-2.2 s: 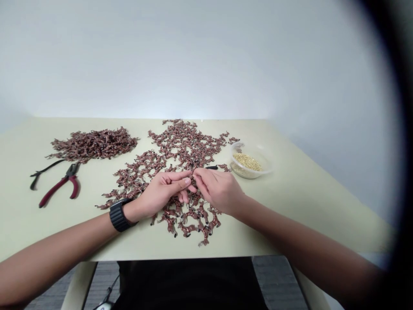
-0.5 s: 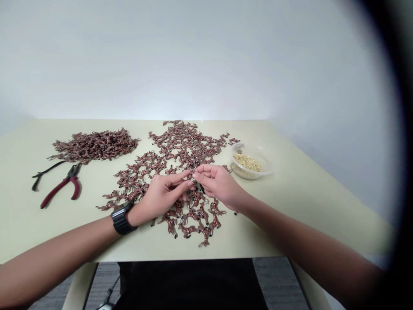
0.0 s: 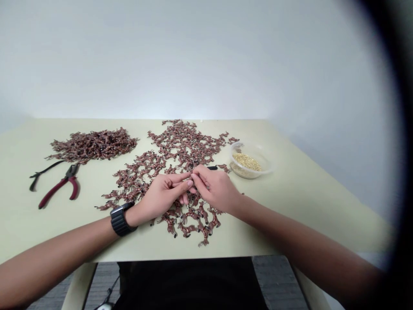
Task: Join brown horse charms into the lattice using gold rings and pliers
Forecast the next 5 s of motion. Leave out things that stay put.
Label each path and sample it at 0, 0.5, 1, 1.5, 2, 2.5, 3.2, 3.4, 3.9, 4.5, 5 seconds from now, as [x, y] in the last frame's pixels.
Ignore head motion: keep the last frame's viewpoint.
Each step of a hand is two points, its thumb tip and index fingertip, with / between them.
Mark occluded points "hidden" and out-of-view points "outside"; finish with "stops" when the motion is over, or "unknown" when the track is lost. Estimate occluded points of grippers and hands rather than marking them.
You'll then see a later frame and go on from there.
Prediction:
black-handled pliers: [205, 171] [205, 171] [205, 171] [205, 171] [205, 171] [205, 171] [205, 171] [202, 174] [195, 165] [191, 169] [193, 170]
brown horse charm: [190, 180] [190, 180] [190, 180] [190, 180] [190, 179] [190, 179] [175, 168] [172, 162] [179, 166] [182, 171] [183, 172]
left hand: [194, 184]/[198, 181] [192, 185]/[195, 178] [192, 184]/[198, 181] [193, 184]/[198, 181] [191, 185]/[194, 176] [192, 184]/[198, 184] [181, 172]/[182, 168] [177, 165]/[174, 166] [184, 169]/[187, 169] [189, 175]/[191, 176] [190, 176]/[193, 174]
right hand: [196, 178]/[196, 182] [194, 176]/[197, 183] [194, 176]/[196, 183] [196, 179]/[197, 185] [194, 176]/[197, 183] [195, 178]/[197, 185] [205, 164]/[205, 171] [199, 183]/[213, 189] [211, 156]/[214, 170] [185, 195]/[195, 160] [190, 187]/[192, 168]

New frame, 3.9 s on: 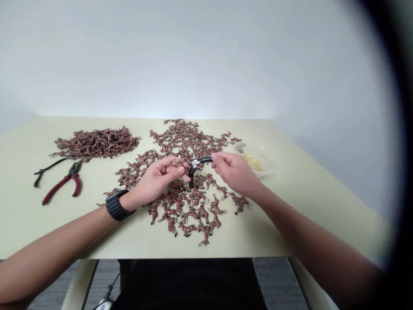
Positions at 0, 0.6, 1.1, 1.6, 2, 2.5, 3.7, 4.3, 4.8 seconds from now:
left hand: [185, 169]/[189, 168] [190, 174]/[192, 176] [191, 176]/[194, 174] [190, 174]/[191, 173] [183, 166]/[184, 171] [183, 165]/[184, 168] [184, 169]/[186, 166] [184, 172]/[187, 165] [181, 167]/[185, 163]
right hand: [213, 155]/[215, 170] [186, 194]/[196, 160] [191, 186]/[194, 168] [200, 170]/[202, 165] [201, 172]/[200, 164] [199, 178]/[197, 166] [198, 180]/[199, 172] [197, 177]/[201, 178] [199, 175]/[201, 173]

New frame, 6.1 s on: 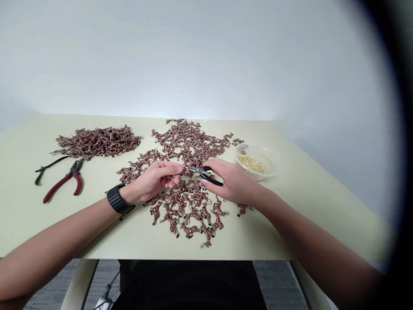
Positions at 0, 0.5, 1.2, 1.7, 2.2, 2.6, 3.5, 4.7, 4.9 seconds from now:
black-handled pliers: [203, 171] [202, 171] [205, 166] [203, 170] [202, 170] [200, 171] [200, 169] [198, 174] [199, 164]
brown horse charm: [183, 169] [184, 167] [182, 165] [183, 167] [183, 167] [183, 165] [181, 164] [184, 163] [182, 160]
left hand: [183, 169]/[184, 174] [183, 171]/[188, 168] [183, 169]/[188, 163] [183, 170]/[188, 168] [182, 168]/[186, 169] [185, 170]/[188, 162] [184, 170]/[186, 158] [176, 173]/[186, 160] [179, 168]/[182, 152]
right hand: [205, 182]/[202, 172] [203, 180]/[203, 177] [203, 175]/[204, 172] [203, 179]/[203, 175] [202, 180]/[202, 175] [198, 178]/[201, 179] [199, 177]/[200, 172] [199, 170]/[197, 185] [202, 168]/[202, 178]

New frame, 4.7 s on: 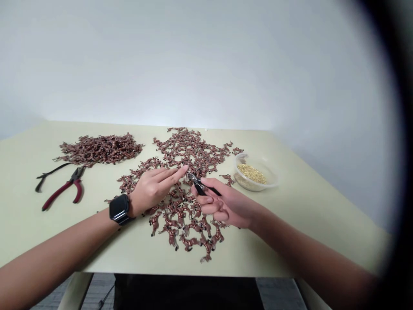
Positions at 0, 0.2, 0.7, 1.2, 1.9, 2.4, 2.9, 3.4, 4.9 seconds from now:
black-handled pliers: [198, 183] [200, 174] [200, 177] [200, 178] [201, 181] [203, 177] [203, 177] [202, 180] [201, 185]
left hand: [176, 182]/[187, 170] [180, 177]/[183, 161] [184, 178]/[188, 171] [184, 178]/[188, 170] [184, 181]/[187, 167] [184, 179]/[186, 166] [183, 178]/[187, 170] [183, 179]/[187, 171] [176, 181]/[185, 170]
right hand: [199, 180]/[197, 195] [203, 178]/[202, 188] [199, 188]/[200, 183] [199, 188]/[201, 185] [199, 187]/[202, 192] [200, 185]/[202, 185] [200, 186]/[202, 184] [201, 188]/[204, 186] [202, 184]/[203, 195]

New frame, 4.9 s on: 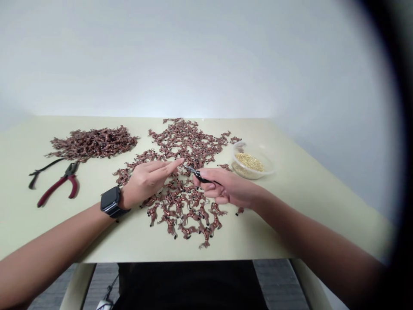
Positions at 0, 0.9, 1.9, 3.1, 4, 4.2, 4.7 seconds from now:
black-handled pliers: [197, 175] [197, 171] [194, 168] [193, 172] [188, 173] [188, 173] [192, 174]
left hand: [172, 173]/[181, 161] [178, 170]/[184, 165] [175, 170]/[176, 155] [185, 172]/[178, 167] [177, 173]/[173, 169] [177, 174]/[173, 167] [181, 177]/[171, 170]
right hand: [199, 174]/[200, 185] [198, 179]/[198, 174] [197, 173]/[198, 180] [191, 179]/[195, 182] [189, 179]/[188, 185] [189, 179]/[186, 182] [191, 180]/[191, 182]

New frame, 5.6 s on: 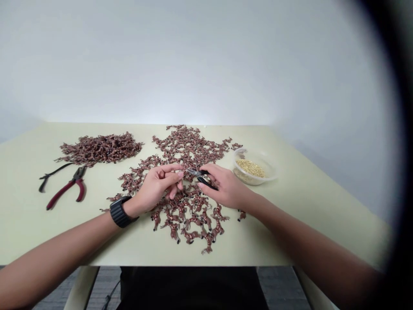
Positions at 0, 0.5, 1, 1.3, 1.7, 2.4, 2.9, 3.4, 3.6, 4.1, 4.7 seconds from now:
left hand: [184, 175]/[186, 171] [184, 175]/[187, 173] [186, 175]/[184, 169] [188, 177]/[181, 170] [184, 174]/[185, 166] [183, 177]/[179, 181] [182, 176]/[180, 182] [182, 176]/[181, 182] [182, 172]/[187, 173] [179, 176]/[184, 168] [185, 174]/[186, 177]
right hand: [202, 184]/[199, 175] [202, 184]/[199, 176] [194, 184]/[196, 186] [191, 184]/[193, 188] [197, 178]/[198, 181] [201, 184]/[199, 173] [199, 185]/[199, 183] [200, 184]/[200, 183] [201, 184]/[200, 178] [202, 181]/[199, 191] [203, 183]/[199, 174]

